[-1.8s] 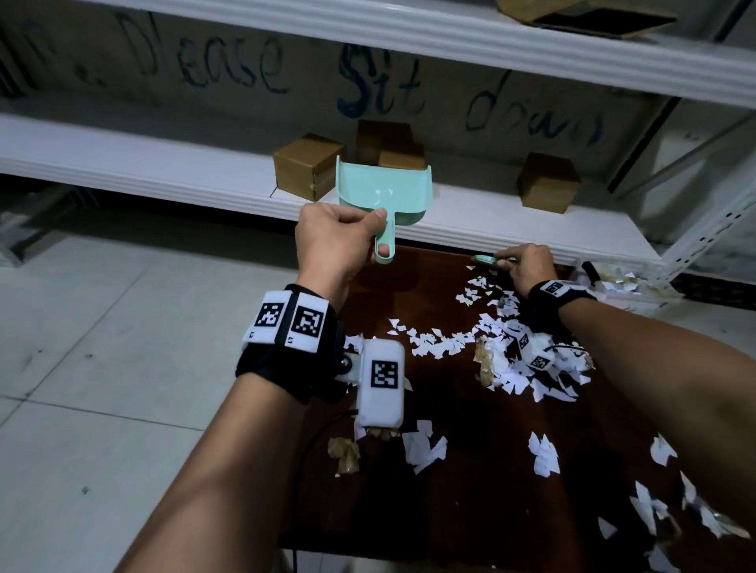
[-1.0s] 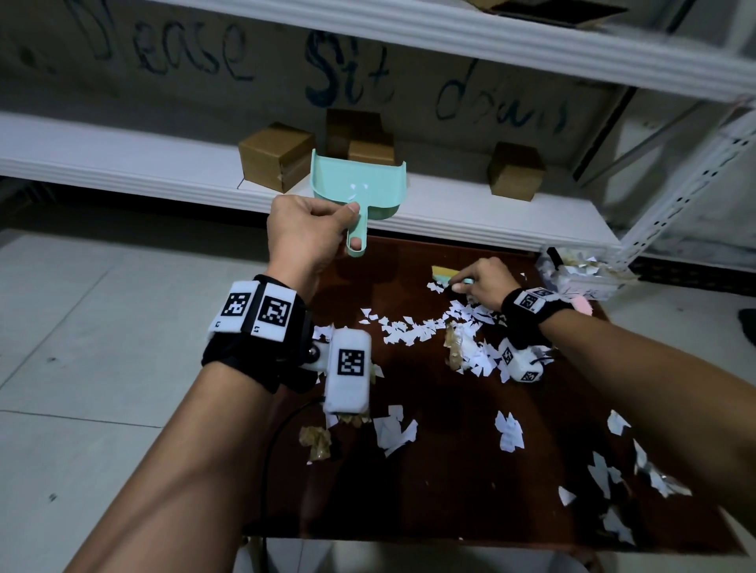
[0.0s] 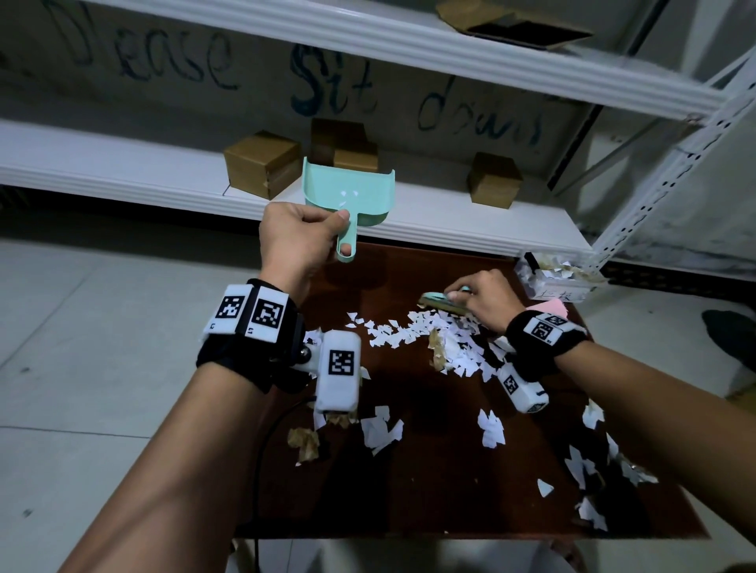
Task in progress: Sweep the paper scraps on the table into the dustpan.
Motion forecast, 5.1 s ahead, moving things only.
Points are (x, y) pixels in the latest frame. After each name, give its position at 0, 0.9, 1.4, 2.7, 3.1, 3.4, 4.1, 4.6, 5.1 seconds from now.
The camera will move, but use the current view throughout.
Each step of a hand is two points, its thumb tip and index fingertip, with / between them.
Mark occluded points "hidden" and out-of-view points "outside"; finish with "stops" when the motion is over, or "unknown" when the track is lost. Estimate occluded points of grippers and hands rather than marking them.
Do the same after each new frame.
mint green dustpan: (348, 195) (329, 198) (334, 200) (356, 204) (352, 203) (348, 206) (393, 262) (386, 350) (407, 367)
small mint brush with yellow bristles: (443, 301) (512, 264) (496, 275) (481, 293) (449, 297) (433, 324) (514, 313) (517, 362) (497, 359)
pile of paper scraps: (451, 340) (454, 344) (454, 344) (454, 344) (450, 351) (455, 360) (468, 373) stops
left hand: (346, 213)/(344, 223) (329, 214)/(328, 225) (334, 216)/(333, 227) (354, 222)/(351, 234) (349, 221)/(347, 231) (345, 223)/(342, 234) (367, 275)/(366, 281) (351, 339)/(356, 342) (377, 360)/(378, 356)
right hand: (451, 293)/(449, 293) (525, 246)/(527, 253) (498, 277)/(504, 279) (489, 284)/(489, 285) (452, 306)/(451, 303) (444, 346)/(439, 336) (543, 290)/(537, 299) (512, 316)/(527, 339) (484, 315)/(501, 340)

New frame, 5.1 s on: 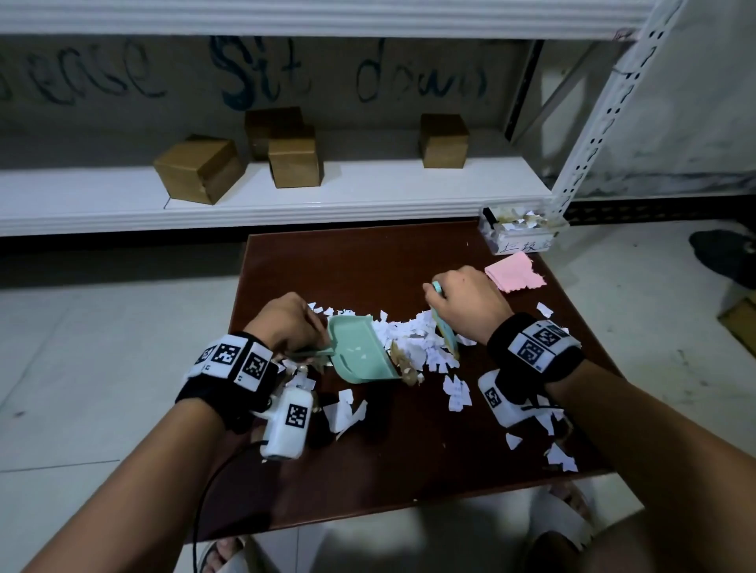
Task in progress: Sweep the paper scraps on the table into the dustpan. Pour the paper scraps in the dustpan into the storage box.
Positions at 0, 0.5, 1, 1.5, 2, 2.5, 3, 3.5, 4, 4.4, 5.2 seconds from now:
mint green dustpan: (358, 348) (374, 347) (379, 336) (370, 299) (369, 268) (391, 251) (409, 251) (419, 252) (421, 253) (419, 242) (422, 234)
small mint brush with yellow bristles: (445, 324) (414, 321) (415, 289) (482, 257) (444, 321) (406, 344) (390, 337) (394, 350) (395, 351) (387, 346) (361, 347)
pile of paper scraps: (413, 343) (397, 340) (393, 331) (384, 298) (382, 264) (400, 248) (412, 248) (424, 249) (422, 249) (421, 235) (425, 225)
left hand: (326, 347)/(326, 343) (329, 370)/(338, 350) (332, 362)/(338, 344) (326, 330)/(329, 314) (334, 304)/(333, 291) (371, 290)/(367, 281) (406, 297)/(391, 296) (423, 315)/(412, 301) (433, 337)/(420, 285) (422, 341)/(410, 310) (376, 353)/(389, 321)
right hand: (426, 283)/(446, 305) (411, 280)/(434, 307) (443, 239)/(436, 264) (535, 201)/(515, 230) (472, 260)/(461, 285) (402, 279)/(399, 305) (397, 276)/(399, 300) (408, 282)/(412, 297) (410, 280)/(417, 292) (406, 270)/(414, 286) (414, 265)/(418, 290)

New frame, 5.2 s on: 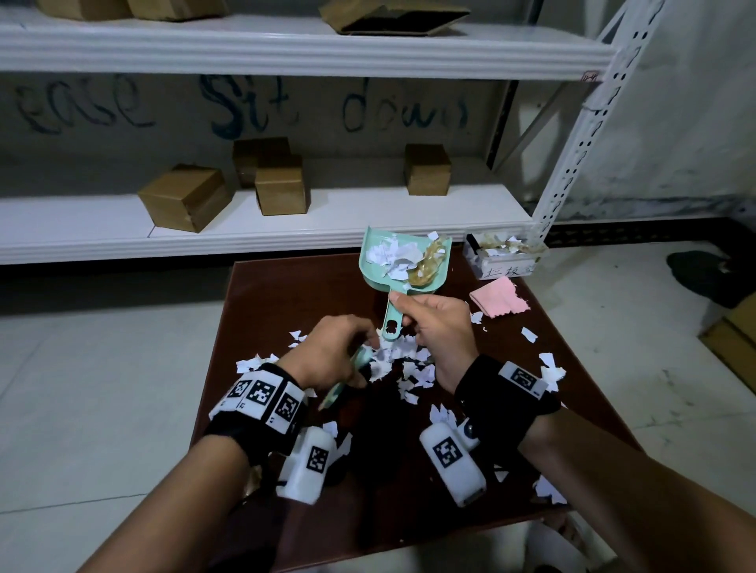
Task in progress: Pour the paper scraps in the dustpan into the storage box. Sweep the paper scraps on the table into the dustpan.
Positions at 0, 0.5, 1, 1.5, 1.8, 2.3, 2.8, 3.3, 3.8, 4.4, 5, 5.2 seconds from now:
mint green dustpan: (404, 265) (424, 261) (478, 267) (503, 258) (509, 256) (500, 252) (503, 250) (516, 252) (518, 245) (482, 241) (368, 264) (361, 267)
small mint brush with yellow bristles: (345, 378) (360, 382) stops
pile of paper scraps: (406, 258) (427, 254) (475, 263) (497, 255) (499, 253) (490, 240) (375, 354) stops
left hand: (359, 384)/(373, 351) (348, 365)/(347, 356) (354, 337)/(350, 318) (350, 297)/(348, 292) (350, 291)/(349, 288) (343, 285)/(338, 278) (339, 280)/(336, 274) (345, 284)/(339, 275) (342, 283)/(336, 276) (357, 292)/(356, 302) (382, 274)/(385, 306) (373, 301)/(366, 309)
right hand: (397, 295)/(401, 320) (417, 287)/(418, 305) (464, 293)/(466, 299) (486, 280)/(489, 288) (494, 277)/(501, 278) (517, 254)/(517, 257) (526, 245)/(528, 254) (530, 255)/(537, 260) (533, 248)/(537, 250) (506, 254)/(503, 255) (391, 298)/(395, 301) (358, 322)/(371, 312)

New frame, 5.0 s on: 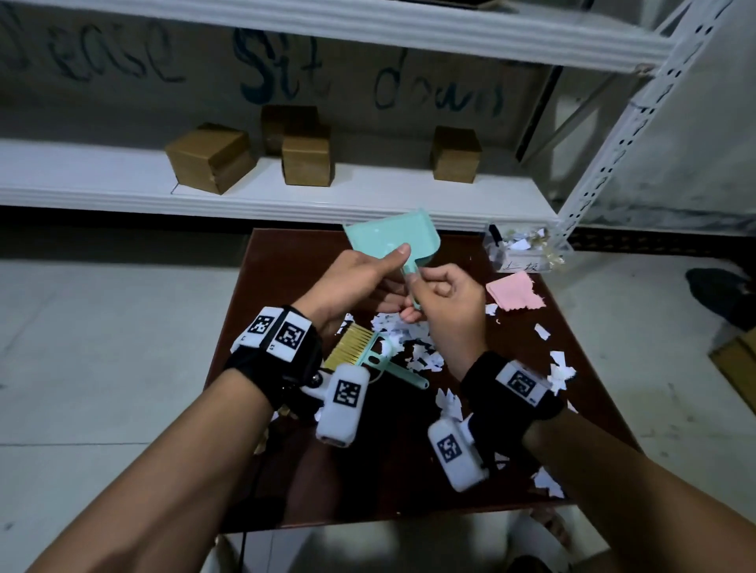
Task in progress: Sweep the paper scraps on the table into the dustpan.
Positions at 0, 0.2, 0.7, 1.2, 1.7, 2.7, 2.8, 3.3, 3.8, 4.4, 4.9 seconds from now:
mint green dustpan: (395, 240) (387, 242) (329, 234) (317, 227) (319, 242) (345, 318) (342, 323) (338, 330) (342, 334) stops
small mint brush with yellow bristles: (371, 354) (371, 354) (369, 358) (372, 360) (404, 320) (505, 296) (503, 303) (485, 300) (486, 274) (457, 287) (441, 309)
left hand: (408, 251)/(406, 284) (396, 277)/(387, 286) (324, 260)/(320, 264) (312, 254)/(307, 259) (309, 273)/(302, 275) (323, 312)/(315, 313) (322, 315)/(314, 315) (319, 323)/(308, 320) (318, 337)/(312, 323) (316, 335)/(312, 323) (324, 335)/(320, 322)
right hand: (414, 276)/(417, 280) (379, 297)/(392, 289) (391, 370)/(404, 355) (401, 380)/(406, 366) (441, 302)/(443, 300) (521, 274)/(521, 272) (513, 279)/(514, 275) (488, 284)/(497, 301) (501, 254)/(510, 278) (477, 295)/(467, 281) (473, 303)/(460, 304)

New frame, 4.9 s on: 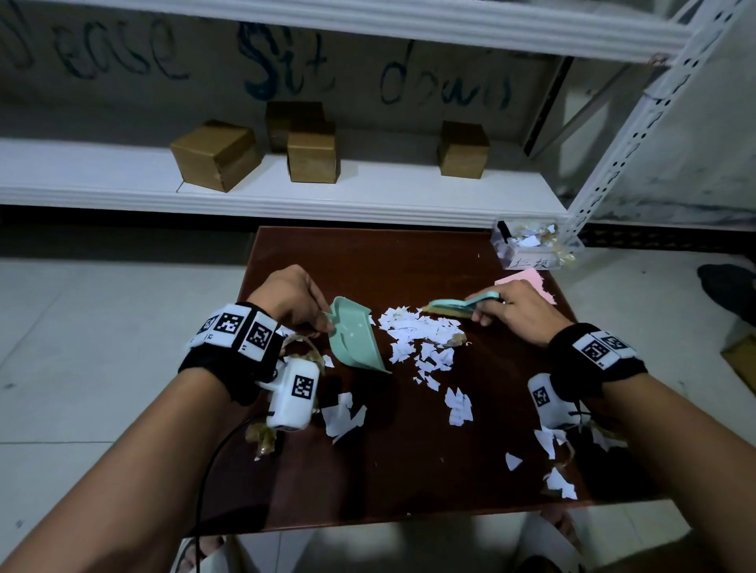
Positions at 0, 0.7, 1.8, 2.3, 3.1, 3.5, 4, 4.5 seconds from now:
mint green dustpan: (354, 334) (355, 334) (362, 334) (395, 341) (394, 343) (396, 313) (386, 287) (387, 285)
small mint brush with yellow bristles: (450, 307) (493, 280) (491, 311) (445, 317) (445, 302) (479, 275) (455, 329) (463, 322)
pile of paper scraps: (423, 336) (423, 336) (423, 336) (424, 334) (400, 335) (402, 307) (389, 278) (391, 278)
left hand: (332, 334)/(328, 321) (330, 334)/(328, 323) (340, 333)/(337, 322) (364, 344)/(363, 331) (358, 355)/(361, 338) (352, 335)/(353, 319) (349, 312)/(346, 298) (354, 311)/(349, 298)
right hand: (483, 301)/(469, 303) (513, 282)/(510, 301) (489, 286)/(492, 298) (441, 292)/(446, 306) (462, 265)/(457, 283) (504, 254)/(488, 259) (488, 288)/(482, 299) (512, 285)/(502, 298)

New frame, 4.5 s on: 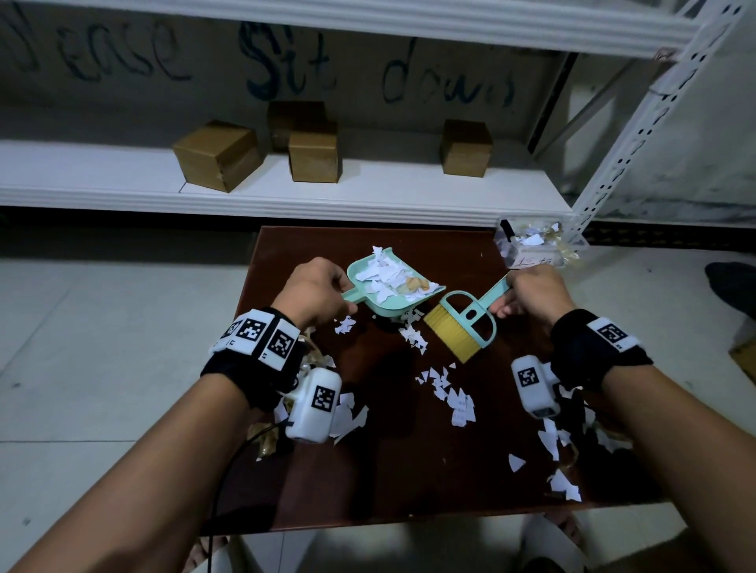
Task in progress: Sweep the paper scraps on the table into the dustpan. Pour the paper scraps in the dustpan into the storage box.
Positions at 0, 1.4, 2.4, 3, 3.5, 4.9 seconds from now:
mint green dustpan: (389, 285) (405, 277) (435, 274) (467, 257) (529, 243) (546, 239)
pile of paper scraps: (391, 278) (408, 269) (433, 266) (464, 249) (528, 236) (539, 230)
left hand: (355, 311)/(350, 298) (376, 304)/(367, 293) (432, 325)/(409, 305) (417, 293)/(396, 277) (373, 247)/(360, 235) (346, 223)/(332, 214)
right hand: (515, 284)/(505, 297) (454, 328)/(458, 332) (415, 306)/(411, 311) (452, 292)/(445, 301) (514, 278)/(512, 284) (568, 233)/(581, 246)

